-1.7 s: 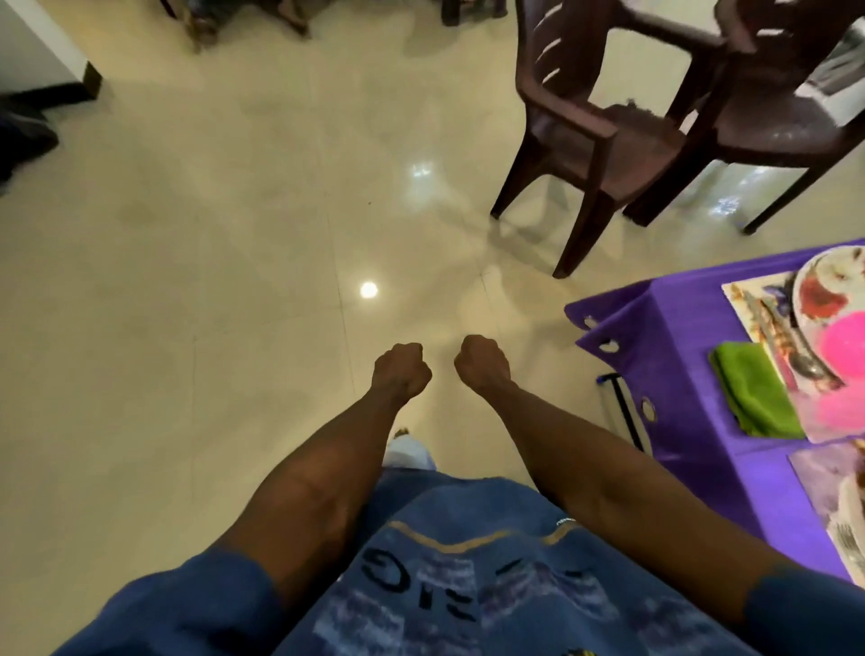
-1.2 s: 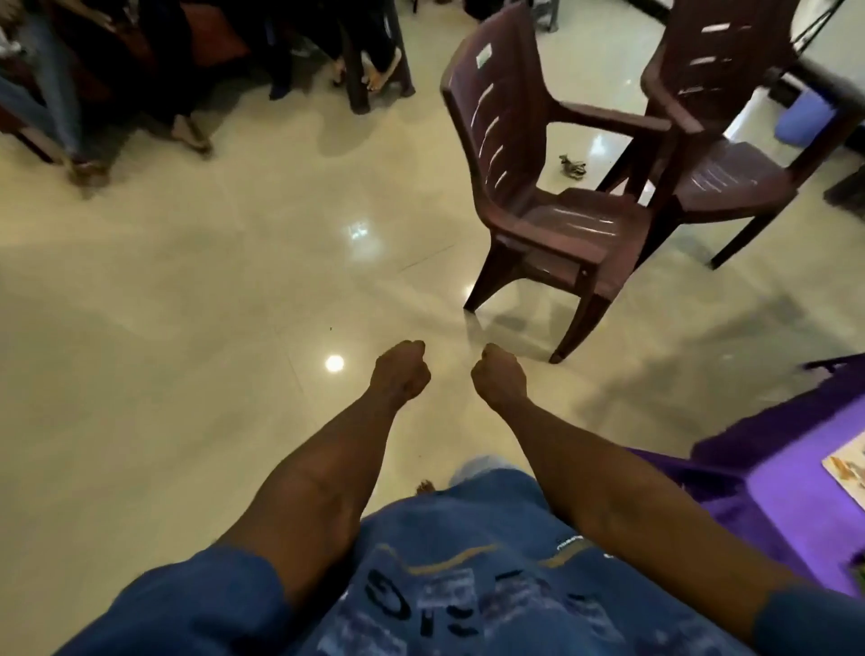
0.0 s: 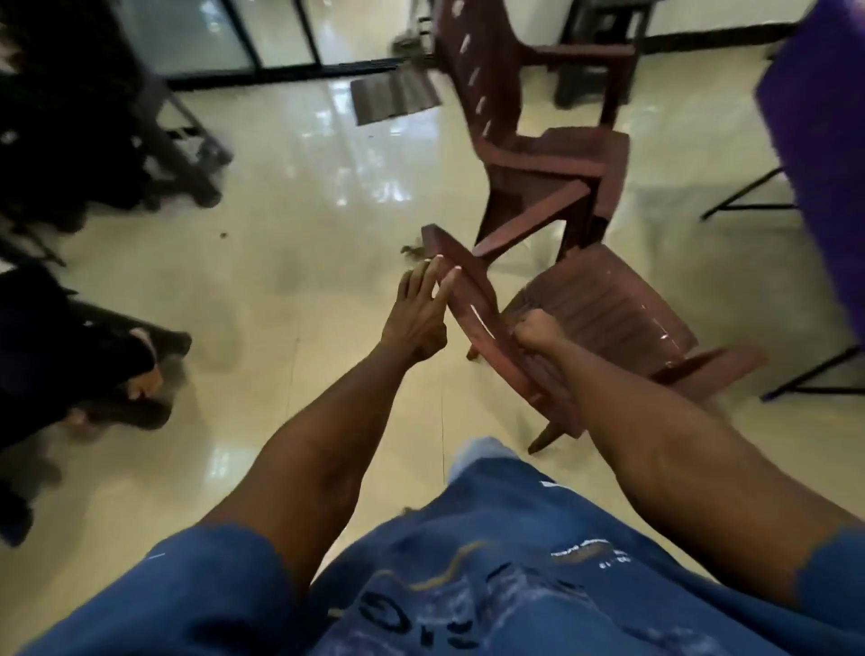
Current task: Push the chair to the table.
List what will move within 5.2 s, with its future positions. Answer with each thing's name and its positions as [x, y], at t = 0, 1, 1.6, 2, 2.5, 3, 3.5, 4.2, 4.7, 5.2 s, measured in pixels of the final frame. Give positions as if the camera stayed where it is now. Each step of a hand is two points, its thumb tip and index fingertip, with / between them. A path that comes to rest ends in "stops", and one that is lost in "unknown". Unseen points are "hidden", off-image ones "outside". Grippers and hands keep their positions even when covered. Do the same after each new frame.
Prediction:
brown plastic armchair: [574, 325] [577, 332] [585, 327] [641, 311] [678, 309] [680, 303] [678, 301] [662, 301] stops
left hand: [431, 327]/[450, 273] [441, 272]/[454, 267] [462, 210]/[464, 209] [541, 186]/[550, 187] [593, 177]/[603, 178] [598, 175]/[618, 174] [556, 185]/[614, 152] [396, 83]/[408, 87] [348, 23]/[367, 13] outside
right hand: [516, 334]/[516, 343] [489, 341]/[500, 368] [485, 265]/[467, 296] [577, 243]/[555, 269] [631, 235]/[608, 256] [621, 202]/[616, 248] [614, 217]/[631, 249] [437, 143]/[451, 142] [391, 41]/[409, 24] [438, 14]/[447, 20]

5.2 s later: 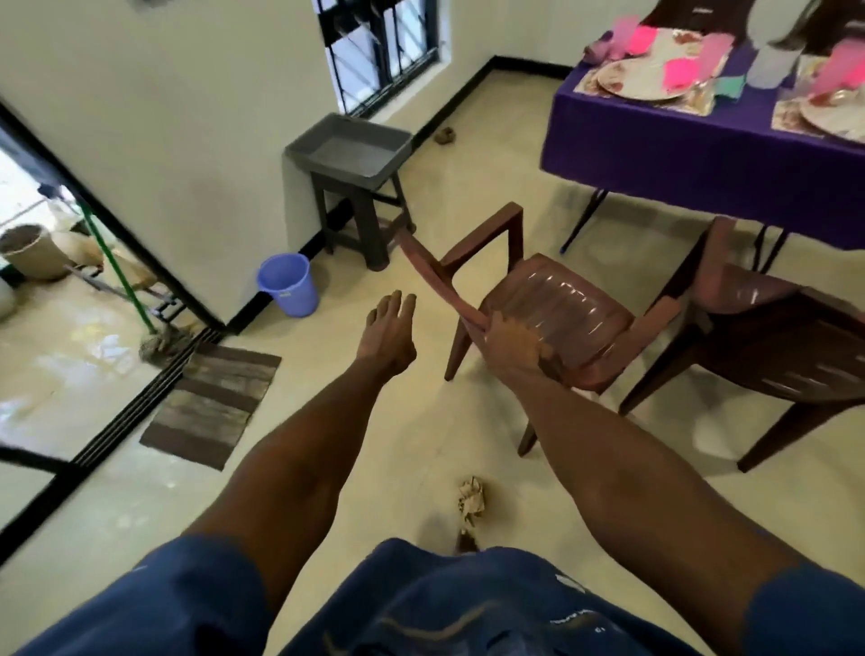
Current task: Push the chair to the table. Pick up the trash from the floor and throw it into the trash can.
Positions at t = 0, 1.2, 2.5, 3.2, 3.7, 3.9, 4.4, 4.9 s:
brown plastic armchair: [541, 314] [542, 286] [579, 242] [573, 238] [572, 268] stops
left hand: [400, 341]/[407, 293] [490, 292]/[506, 275] [546, 218]/[551, 203] [521, 230]/[528, 204] [458, 405]/[457, 401] [435, 460]/[432, 460] [419, 498]/[421, 493] [423, 494]/[424, 490]
right hand: [484, 332]/[495, 328] [598, 327]/[600, 311] [606, 242]/[612, 227] [581, 254]/[603, 218] [520, 425]/[522, 417] [503, 483]/[504, 481] [472, 523]/[478, 515] [451, 511]/[463, 488]

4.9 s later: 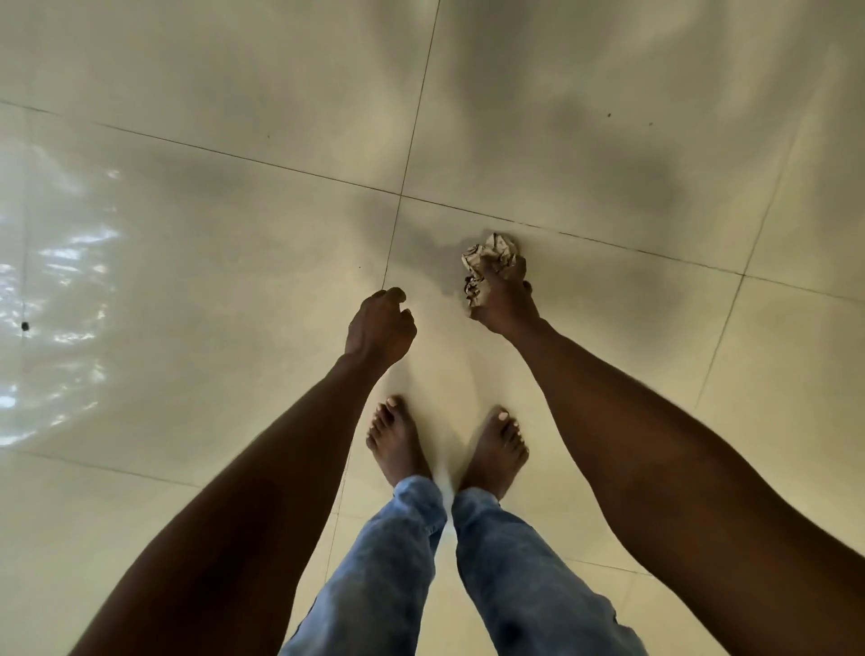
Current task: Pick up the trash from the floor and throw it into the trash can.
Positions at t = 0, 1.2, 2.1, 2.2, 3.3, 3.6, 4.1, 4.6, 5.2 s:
small crumpled paper wad: [491, 264] outside outside outside outside outside outside hidden hidden

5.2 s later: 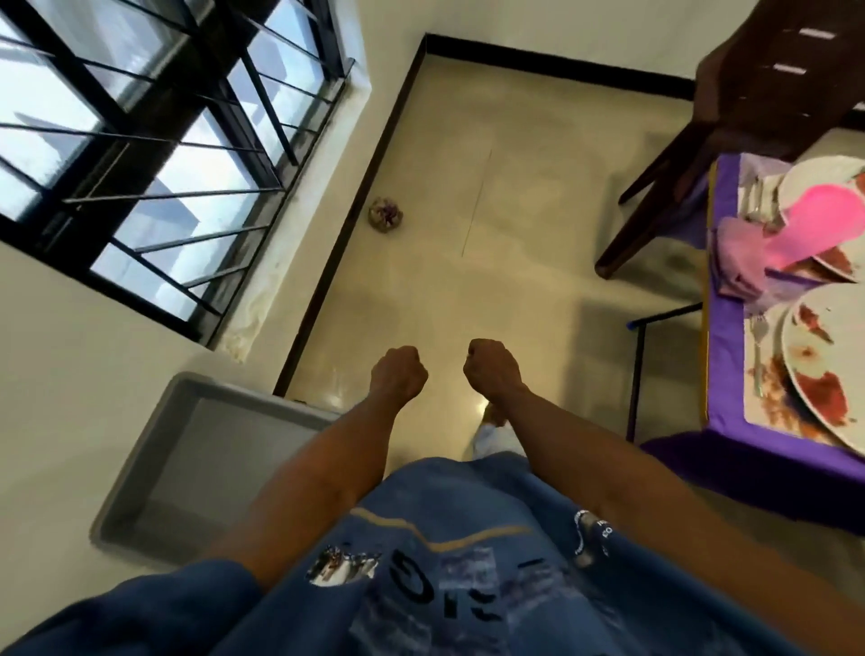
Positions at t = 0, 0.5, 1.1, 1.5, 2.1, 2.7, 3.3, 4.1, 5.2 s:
crumpled brown and purple paper ball: [385, 215] [385, 215] [385, 215] [385, 215] [384, 216] [372, 182] [368, 125] [424, 343] outside
left hand: [414, 366]/[413, 366] [419, 201]/[421, 208] [376, 141]/[377, 146] [375, 184]/[374, 187] [375, 228]/[370, 230] [357, 190]/[354, 194] [381, 151]/[379, 158] [470, 378]/[464, 384] outside
right hand: [479, 360]/[474, 363] [480, 181]/[475, 188] [429, 112]/[427, 115] [410, 165]/[412, 168] [383, 220]/[377, 203] [371, 170]/[378, 172] [373, 102]/[369, 109] [420, 319]/[409, 326] outside

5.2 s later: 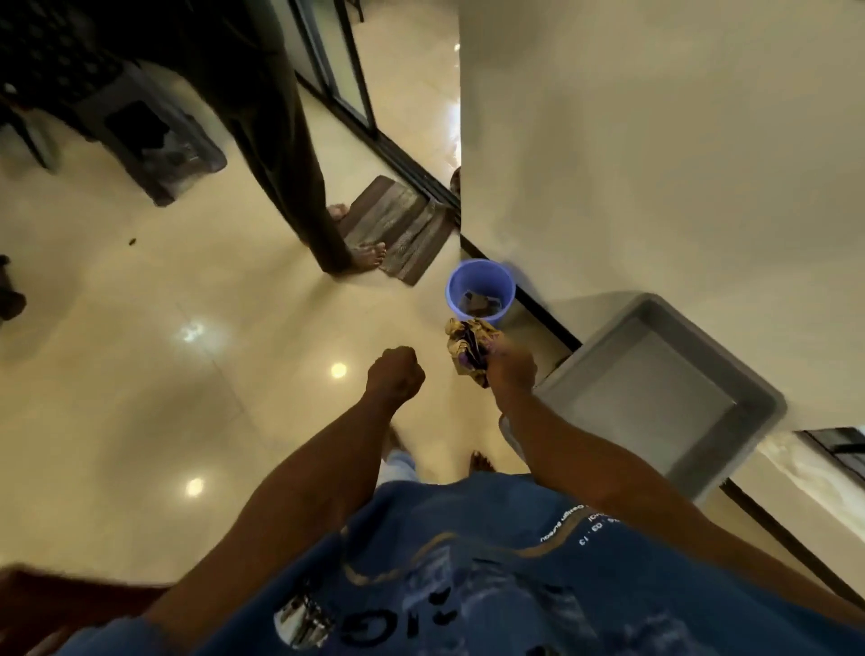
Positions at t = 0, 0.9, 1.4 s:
crumpled brown and purple paper ball: [473, 349] [455, 272] [465, 238]
left hand: [409, 368]/[411, 370] [409, 236]/[410, 241] [425, 209]/[427, 217]
right hand: [489, 344]/[489, 360] [465, 271]/[461, 287] [474, 242]/[473, 259]

